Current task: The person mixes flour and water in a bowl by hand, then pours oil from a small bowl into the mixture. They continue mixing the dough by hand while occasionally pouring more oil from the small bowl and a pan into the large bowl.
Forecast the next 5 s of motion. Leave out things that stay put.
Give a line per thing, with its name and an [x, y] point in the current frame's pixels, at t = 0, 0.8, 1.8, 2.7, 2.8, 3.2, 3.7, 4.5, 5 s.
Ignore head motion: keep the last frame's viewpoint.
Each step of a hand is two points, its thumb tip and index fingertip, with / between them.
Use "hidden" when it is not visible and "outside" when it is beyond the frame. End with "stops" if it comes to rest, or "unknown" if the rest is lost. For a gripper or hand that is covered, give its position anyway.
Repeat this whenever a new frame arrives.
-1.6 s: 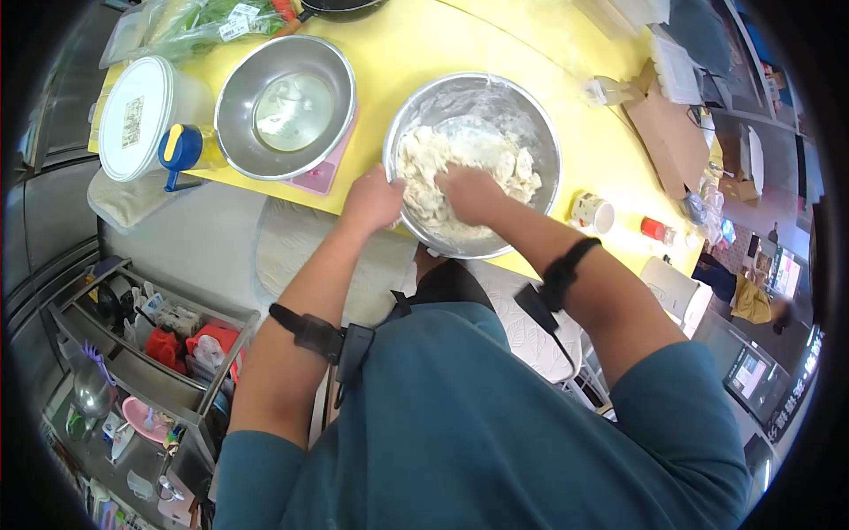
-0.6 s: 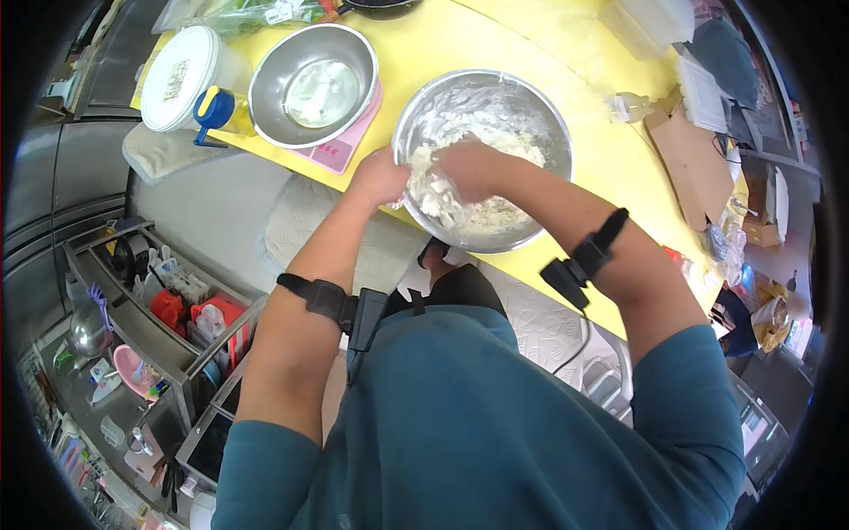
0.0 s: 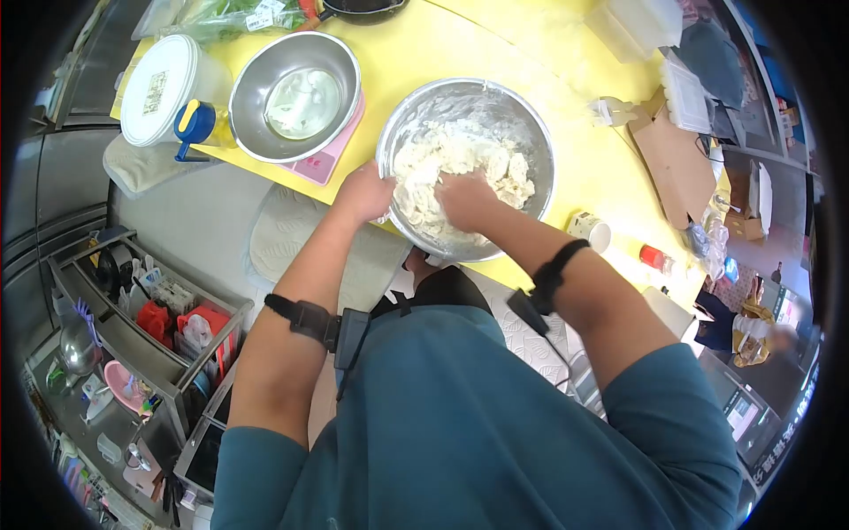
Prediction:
small steel bowl: [295, 98] [295, 98] [321, 125] [491, 188] [500, 191] [535, 203] [595, 270] [587, 228] [585, 225]
left hand: [391, 180]/[383, 174] [262, 185]/[276, 196] [259, 171]/[262, 178] [428, 207]/[404, 230] [439, 213]/[419, 227] [461, 240]/[454, 269] [529, 308]/[522, 362] [524, 266]/[510, 316] [529, 266]/[504, 330]
right hand: [453, 209]/[448, 201] [426, 187]/[399, 157] [468, 196]/[451, 165] [518, 162]/[512, 162] [519, 162]/[512, 161] [506, 165]/[503, 162] [502, 160]/[500, 153] [507, 152]/[501, 152] [513, 160]/[506, 162]

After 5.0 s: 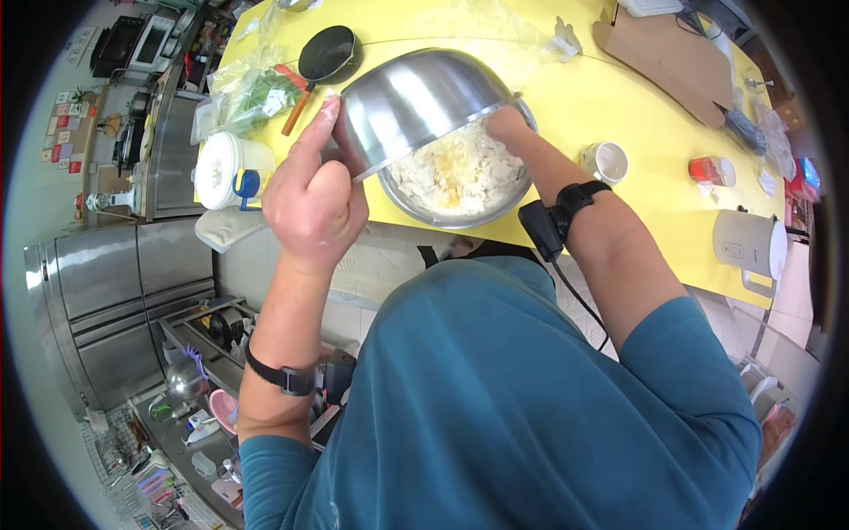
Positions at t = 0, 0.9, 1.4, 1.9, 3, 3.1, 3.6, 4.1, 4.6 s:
small steel bowl: [418, 110] [356, 92] [333, 89] [331, 89] [325, 152] [315, 149] [319, 138] stops
left hand: [351, 153]/[324, 193] [267, 166]/[262, 211] [241, 161]/[238, 216] [244, 153]/[236, 220] [302, 190]/[305, 187] [296, 184]/[300, 181] [292, 171]/[306, 181] [339, 230]/[335, 202] [339, 220]/[336, 192]
right hand: [488, 125]/[488, 131] [486, 124]/[488, 124] [483, 125]/[487, 125] [483, 126]/[488, 126] [490, 141]/[494, 125] [484, 142]/[489, 125] [464, 161]/[471, 133] [459, 140]/[460, 120] [469, 138]/[475, 123]

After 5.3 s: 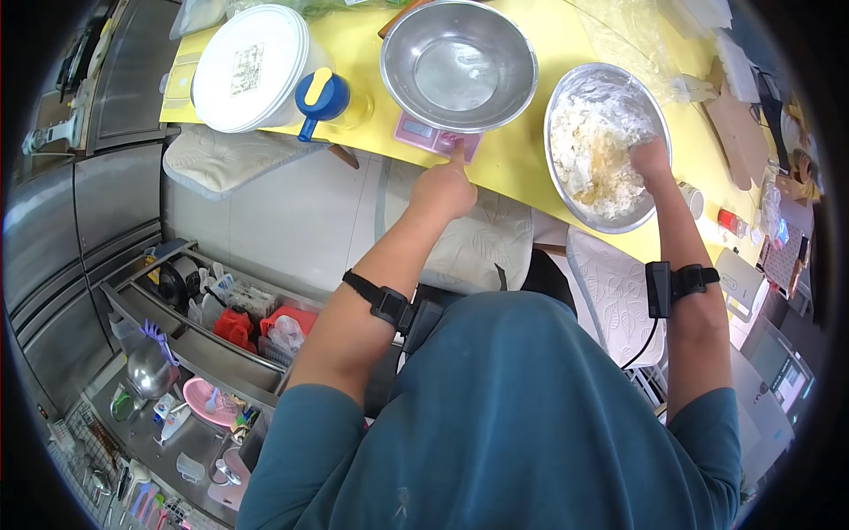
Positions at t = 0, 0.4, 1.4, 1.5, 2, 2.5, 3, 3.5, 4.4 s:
left hand: [463, 187]/[454, 140] [460, 183]/[455, 137] outside outside [618, 99]/[621, 82] [619, 141]/[623, 112] [643, 167]/[646, 124] [649, 164]/[643, 116] [625, 155]/[612, 125]
right hand: [633, 146]/[635, 140] [629, 147]/[635, 140] [629, 164]/[640, 148] [631, 165]/[641, 148] [631, 151]/[632, 140] [617, 164]/[609, 138] [629, 165]/[618, 152] [637, 165]/[624, 150] [626, 171]/[615, 151]

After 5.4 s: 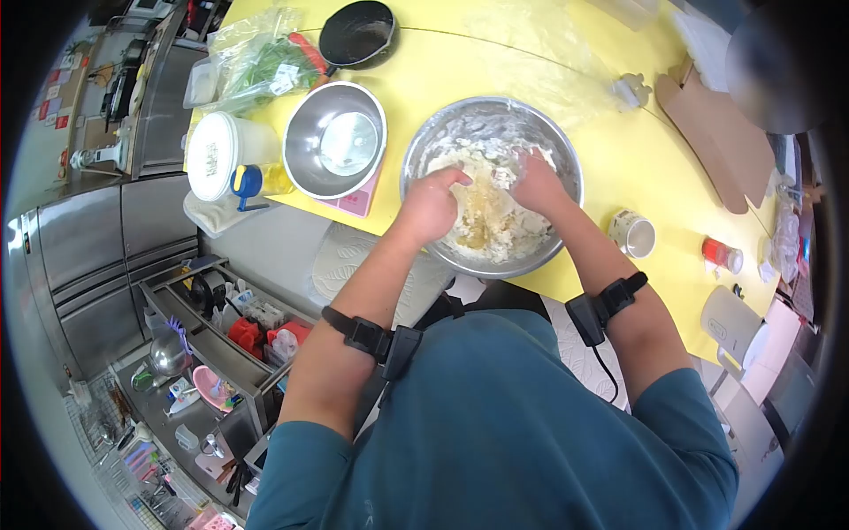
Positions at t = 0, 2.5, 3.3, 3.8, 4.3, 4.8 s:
black saucepan with wooden handle: [358, 34] hidden [386, 140] [384, 136] [380, 133] [373, 134]

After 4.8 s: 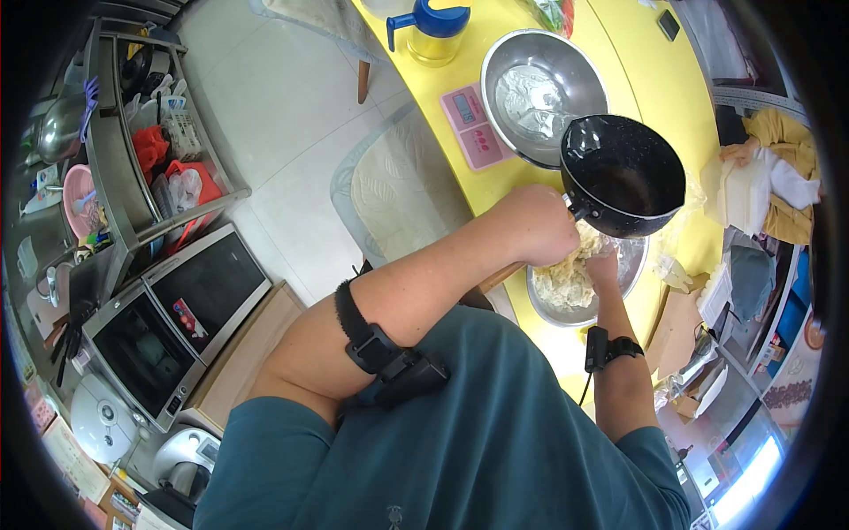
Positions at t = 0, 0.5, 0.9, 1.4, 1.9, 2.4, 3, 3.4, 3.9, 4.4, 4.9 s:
black saucepan with wooden handle: [622, 175] [624, 173] [624, 174] [627, 173] [630, 177] [635, 185] [638, 188] [639, 189] [638, 194] [643, 204] [654, 215]
left hand: [568, 239]/[542, 235] [569, 237]/[542, 234] [568, 240]/[542, 233] [565, 234]/[539, 231] [566, 236]/[543, 231] [571, 244]/[550, 236] [572, 244]/[552, 239] [570, 242]/[552, 242] [566, 245]/[549, 248] [573, 251]/[556, 247] [588, 251]/[568, 243]

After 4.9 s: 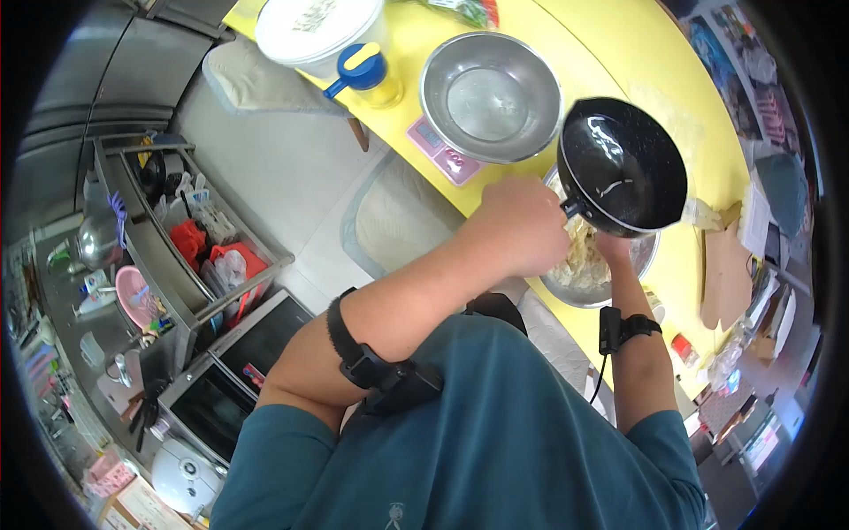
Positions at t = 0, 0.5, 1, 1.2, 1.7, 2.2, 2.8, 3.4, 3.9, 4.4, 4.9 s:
small steel bowl: [491, 98] [491, 98] [491, 98] [491, 98] [491, 98] [491, 98] [492, 98] [491, 98] [492, 98] [489, 100] [528, 113]
black saucepan with wooden handle: [622, 167] [631, 79] [607, 44] [599, 46] [589, 55] stops
shaggy white dough: [581, 252] [581, 252] [593, 220] [594, 217] [588, 218] [580, 219] [587, 229] stops
left hand: [554, 230]/[535, 229] [543, 74]/[537, 68] [541, 25]/[530, 12] [537, 29]/[527, 16] [535, 43]/[525, 28] [451, 105]/[438, 119] [470, 160]/[466, 180] [466, 136]/[471, 159] [473, 138]/[485, 164] [469, 144]/[482, 153] [498, 162]/[494, 162]
right hand: [596, 221]/[604, 203] [603, 231]/[608, 204] [587, 249]/[599, 211] [577, 242]/[585, 203] [579, 221]/[580, 189] [598, 200]/[595, 179] [604, 232]/[606, 195] [623, 215]/[616, 189] [619, 208]/[619, 190] [614, 212]/[617, 195] [618, 220]/[614, 209]

